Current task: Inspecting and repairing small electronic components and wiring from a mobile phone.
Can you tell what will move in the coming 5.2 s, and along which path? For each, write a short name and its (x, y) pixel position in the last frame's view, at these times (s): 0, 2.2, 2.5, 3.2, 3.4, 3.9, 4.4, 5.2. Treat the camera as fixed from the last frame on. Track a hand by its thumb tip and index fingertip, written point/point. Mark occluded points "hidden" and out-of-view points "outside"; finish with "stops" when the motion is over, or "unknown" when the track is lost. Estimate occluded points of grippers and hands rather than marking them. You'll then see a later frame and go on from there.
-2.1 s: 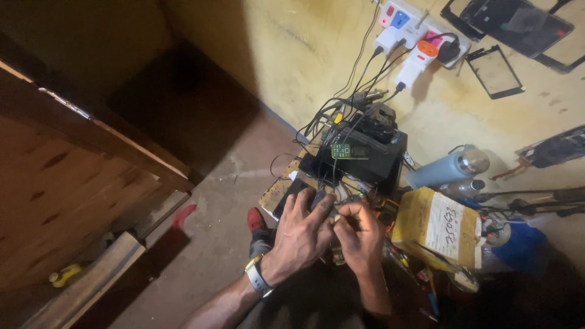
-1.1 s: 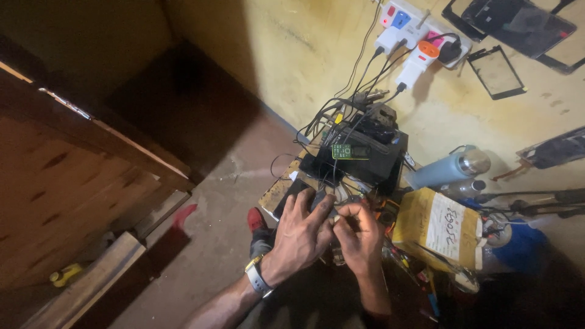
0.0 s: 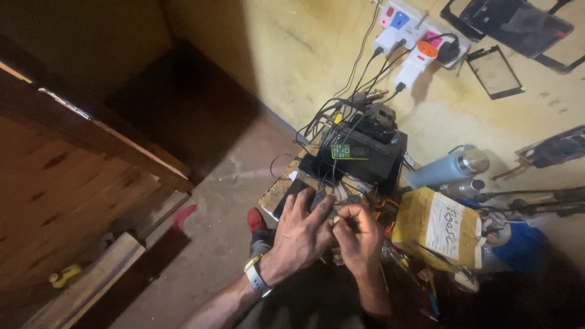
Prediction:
small black phone component: (321, 201) hidden hidden (330, 213) (332, 213) (333, 213) (331, 213) (327, 217)
right hand: (338, 219)/(338, 218) (363, 209)/(358, 209) (367, 210)/(362, 211) (350, 220)/(350, 212) (347, 223)/(345, 223) (340, 224)/(340, 228) (339, 229)/(340, 223) (339, 225)/(336, 224)

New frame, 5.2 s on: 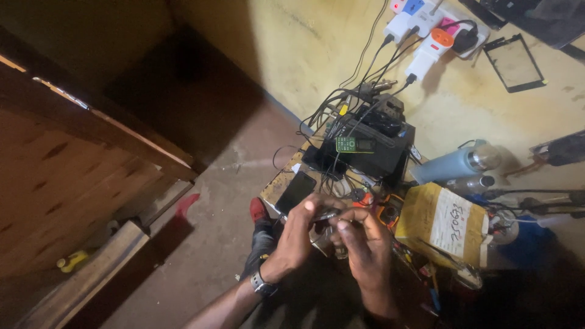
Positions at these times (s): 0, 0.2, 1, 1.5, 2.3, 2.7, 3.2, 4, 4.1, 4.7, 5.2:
left hand: (307, 201)/(339, 209) (322, 219)/(346, 206) (328, 221)/(342, 203) (330, 221)/(345, 202) (324, 217)/(342, 202) stops

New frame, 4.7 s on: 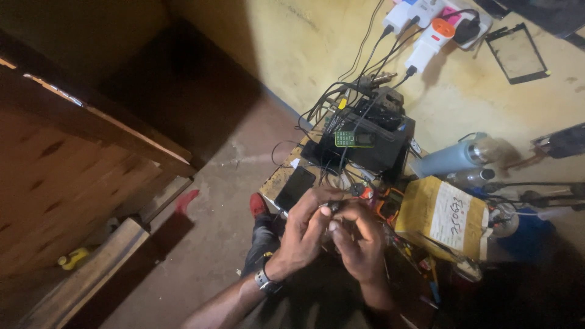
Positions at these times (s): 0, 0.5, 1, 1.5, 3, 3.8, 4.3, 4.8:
left hand: (325, 209)/(342, 199) (325, 211)/(346, 196) (326, 215)/(347, 197) (327, 217)/(348, 199) (328, 219)/(347, 199) stops
right hand: (334, 226)/(331, 220) (341, 223)/(339, 224) (343, 223)/(345, 227) (340, 224)/(343, 230) stops

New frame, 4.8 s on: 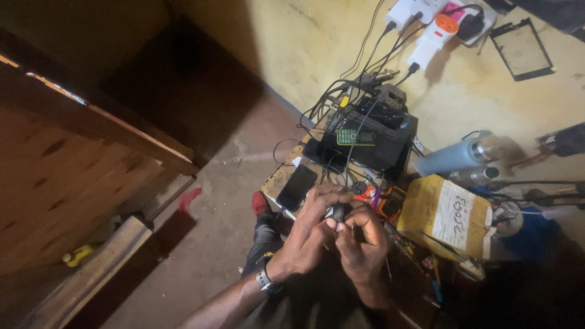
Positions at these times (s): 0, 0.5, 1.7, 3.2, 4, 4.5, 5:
small black phone component: (336, 212) (337, 211) (332, 211) (332, 209) (327, 203) (329, 206) (326, 202)
left hand: (330, 220)/(348, 200) (328, 217)/(349, 200) (332, 223)/(337, 198) (334, 220)/(336, 197) (327, 216)/(333, 193) (329, 217)/(336, 195) (323, 209)/(335, 193)
right hand: (340, 225)/(345, 232) (339, 225)/(343, 231) (342, 223)/(341, 230) (356, 231)/(356, 235) (351, 231)/(347, 228) (348, 228)/(343, 233) (343, 224)/(339, 220)

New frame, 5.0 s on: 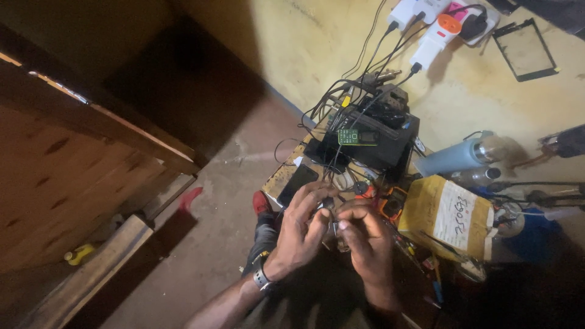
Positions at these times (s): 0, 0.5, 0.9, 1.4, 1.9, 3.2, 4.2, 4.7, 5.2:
left hand: (324, 210)/(336, 194) (322, 210)/(331, 193) (325, 215)/(330, 192) (326, 215)/(331, 192) (328, 216)/(331, 193) stops
right hand: (344, 225)/(340, 221) (338, 221)/(335, 218) (337, 218)/(340, 205) (336, 215)/(337, 206) (337, 216)/(337, 207) (336, 217)/(338, 210) (337, 218)/(339, 213) stops

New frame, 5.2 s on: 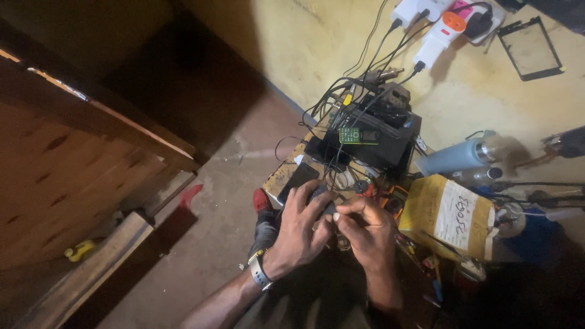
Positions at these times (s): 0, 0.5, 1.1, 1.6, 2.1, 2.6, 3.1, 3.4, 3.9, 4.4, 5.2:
small black phone component: (327, 206) (326, 206) (325, 207) (326, 207) (327, 208) (327, 208) (327, 209) (327, 209) (325, 209) (306, 196) (290, 178)
left hand: (331, 219)/(333, 197) (330, 222)/(333, 199) (327, 221)/(331, 198) (327, 220)/(332, 200) (328, 221)/(333, 201) (328, 221)/(333, 201) (328, 222)/(332, 204) (329, 222)/(332, 204) (326, 220)/(331, 201) (308, 208)/(308, 190) (288, 195)/(289, 173)
right hand: (337, 217)/(339, 214) (335, 219)/(337, 213) (334, 217)/(336, 215) (336, 217)/(338, 213) (335, 217)/(337, 215) (337, 217)/(338, 213) (336, 217)/(338, 215) (334, 218)/(338, 215) (332, 216)/(335, 213) (320, 201)/(321, 197) (307, 178)/(308, 174)

